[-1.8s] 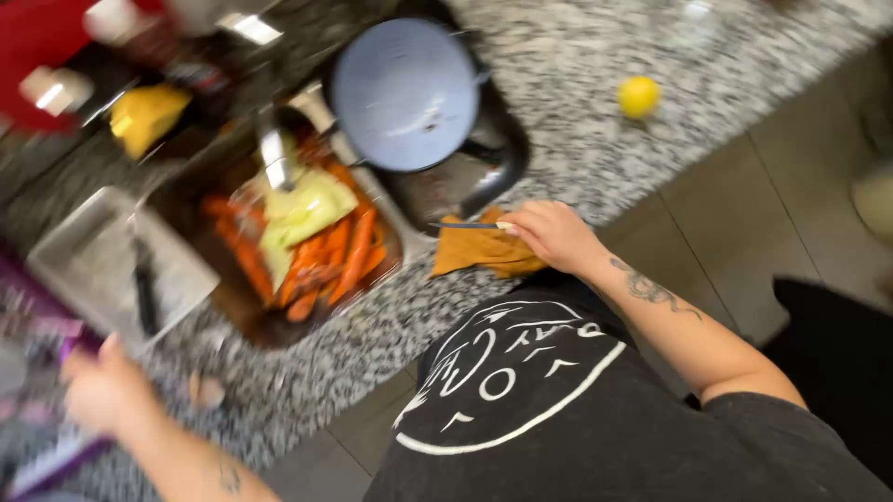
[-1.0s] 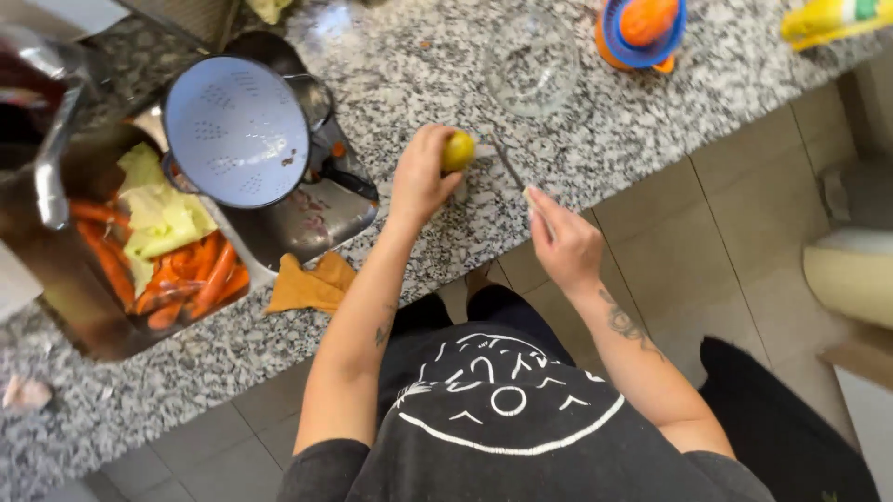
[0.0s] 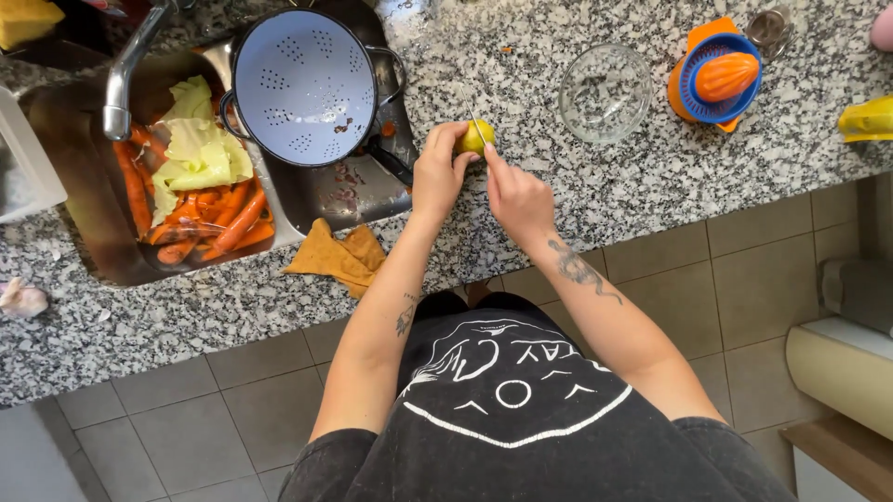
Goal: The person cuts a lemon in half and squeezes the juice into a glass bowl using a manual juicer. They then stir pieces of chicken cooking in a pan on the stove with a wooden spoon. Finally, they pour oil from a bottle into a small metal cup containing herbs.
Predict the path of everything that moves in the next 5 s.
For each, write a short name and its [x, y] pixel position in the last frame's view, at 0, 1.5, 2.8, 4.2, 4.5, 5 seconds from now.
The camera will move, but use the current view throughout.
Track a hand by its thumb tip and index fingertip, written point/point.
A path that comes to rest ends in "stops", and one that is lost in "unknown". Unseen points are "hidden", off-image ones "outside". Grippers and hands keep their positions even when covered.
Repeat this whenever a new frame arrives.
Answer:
knife with cream handle: [483, 139] [484, 165] [506, 155] stops
yellow lemon half: [476, 138] [486, 131] [786, 92] [769, 91] stops
yellow lemon half: hidden [462, 133] [517, 125] stops
blue and orange citrus juicer: [716, 78] [716, 78] [775, 82] [747, 80] stops
left hand: [476, 149]/[466, 125] [468, 143]/[455, 117] [739, 149]/[765, 35] [728, 143]/[733, 46] stops
right hand: [492, 170]/[485, 149] [500, 207]/[487, 182] [798, 112]/[803, 56] [736, 104]/[793, 76] [743, 113]/[793, 68] [753, 111]/[792, 71]

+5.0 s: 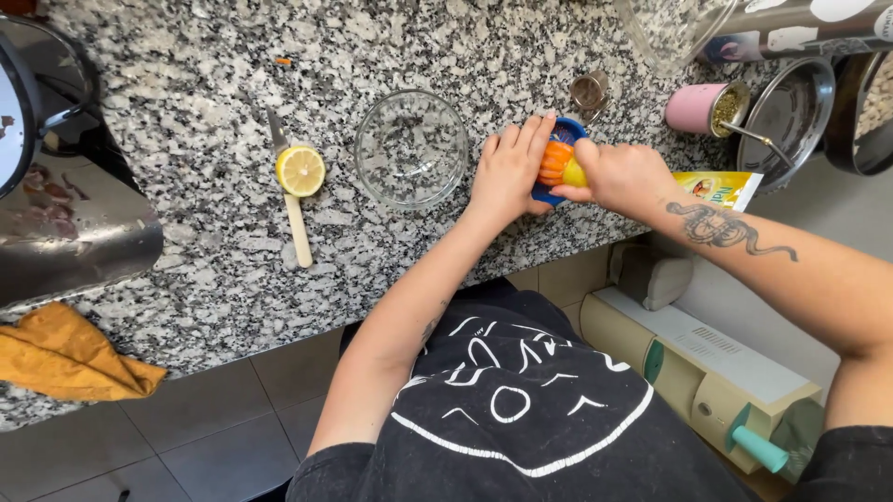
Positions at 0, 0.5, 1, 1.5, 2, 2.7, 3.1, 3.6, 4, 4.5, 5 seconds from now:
right hand: [557, 193]/[593, 160] [548, 156]/[591, 159] [576, 199]/[590, 156] [570, 141]/[580, 161] [557, 183]/[587, 159] [572, 194]/[570, 160] [567, 141]/[580, 162] [560, 192]/[592, 154] [555, 146]/[580, 165] [550, 188]/[585, 157] [548, 192]/[591, 165]

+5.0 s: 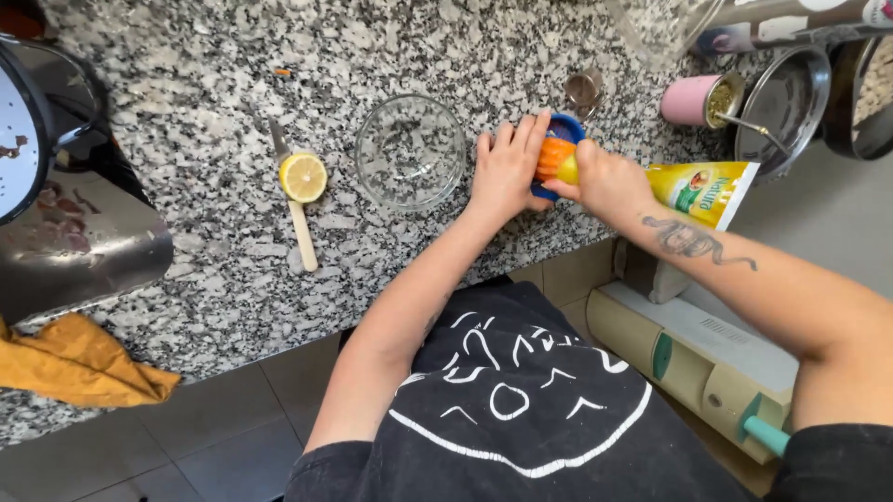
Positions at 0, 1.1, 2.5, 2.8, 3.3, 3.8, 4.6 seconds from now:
right hand: [546, 187]/[587, 159] [550, 183]/[575, 148] [567, 186]/[576, 146] [535, 180]/[584, 151] [553, 189]/[580, 148] [556, 145]/[583, 158] [558, 140]/[580, 158]

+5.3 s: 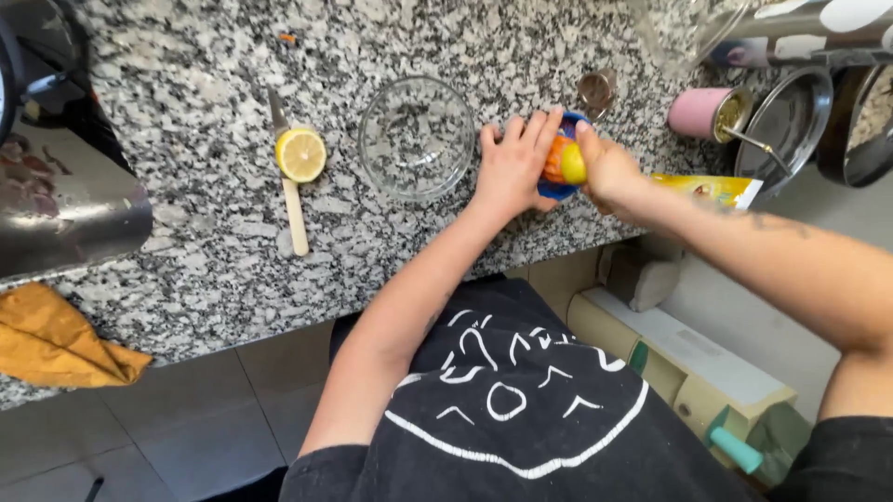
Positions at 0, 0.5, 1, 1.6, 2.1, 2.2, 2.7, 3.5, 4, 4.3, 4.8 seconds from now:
right hand: [577, 124]/[577, 163] [554, 182]/[590, 153] [556, 191]/[583, 151] [568, 122]/[588, 146] [556, 186]/[589, 155] [545, 159]/[583, 151] [561, 182]/[590, 148] [585, 131]/[584, 128] [598, 149]/[596, 143] [568, 198]/[581, 150] [572, 127]/[587, 150]

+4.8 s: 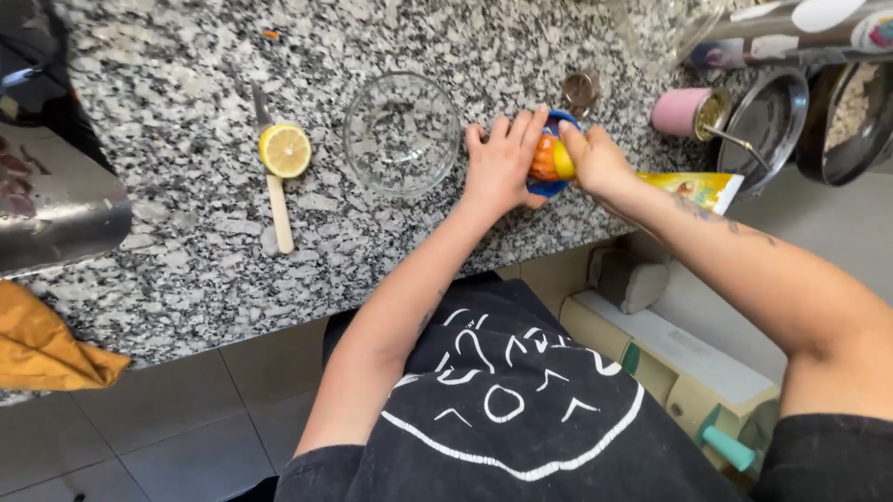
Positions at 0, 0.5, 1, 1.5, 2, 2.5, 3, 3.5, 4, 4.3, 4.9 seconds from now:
yellow lemon half: [564, 159] [563, 166] [560, 161] [554, 166] [567, 159] [554, 160] [570, 155] [574, 132] [491, 41] [518, 42] [518, 42]
yellow lemon half: [285, 149] [285, 149] [285, 149] [285, 149] [285, 149] [285, 149] [285, 149] [285, 149] [285, 149] [282, 148] [587, 191]
blue and orange citrus juicer: [547, 156] [550, 156] [548, 155] [544, 157] [548, 157] [546, 154] [551, 156] [546, 156] [529, 180] [529, 180] [543, 178]
left hand: [530, 199]/[540, 108] [533, 200]/[541, 111] [532, 199]/[539, 108] [533, 203]/[536, 113] [533, 204]/[537, 112] [535, 201]/[537, 112] [536, 201]/[539, 111] [547, 204]/[526, 112] [395, 219]/[387, 185] [314, 172]/[280, 120] [499, 237]/[576, 129]
right hand: [557, 125]/[573, 148] [552, 192]/[570, 139] [564, 129]/[574, 154] [545, 189]/[566, 143] [553, 148]/[580, 154] [541, 178]/[570, 143] [584, 121]/[574, 150] [568, 140]/[595, 131] [516, 90]/[529, 30] [618, 71]/[649, 45] [625, 199]/[580, 168]

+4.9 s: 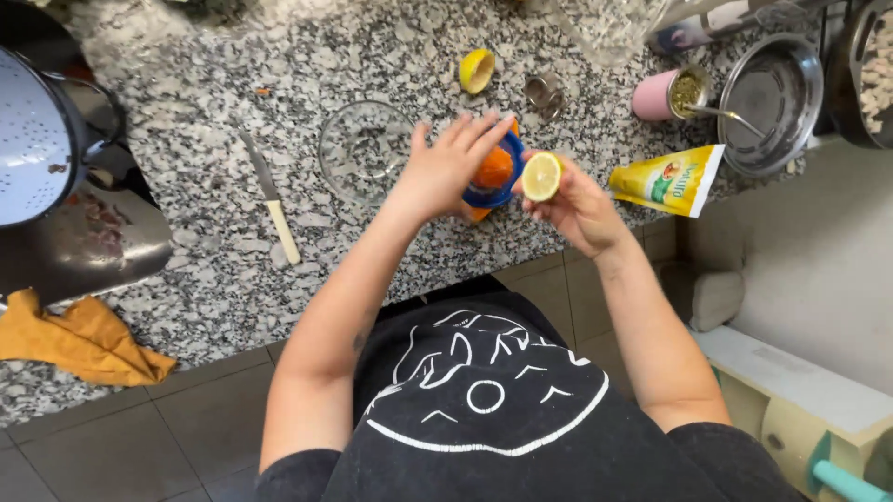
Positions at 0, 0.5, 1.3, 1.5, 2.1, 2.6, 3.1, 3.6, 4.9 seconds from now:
yellow lemon half: [541, 176] [538, 170] [527, 157] [531, 159] [521, 168] [516, 170] [520, 180] [526, 171] [519, 159]
blue and orange citrus juicer: [491, 167] [512, 167] stops
left hand: [465, 228]/[511, 118] [501, 217]/[487, 133] [502, 215]/[501, 122] [503, 214]/[500, 119] stops
right hand: [562, 172]/[527, 154] [529, 190]/[536, 144] [510, 163]/[542, 153] [506, 156]/[536, 155] [504, 188]/[533, 147] [505, 187]/[527, 151] [505, 194]/[509, 137] [503, 143]/[519, 168] [486, 164]/[530, 127]

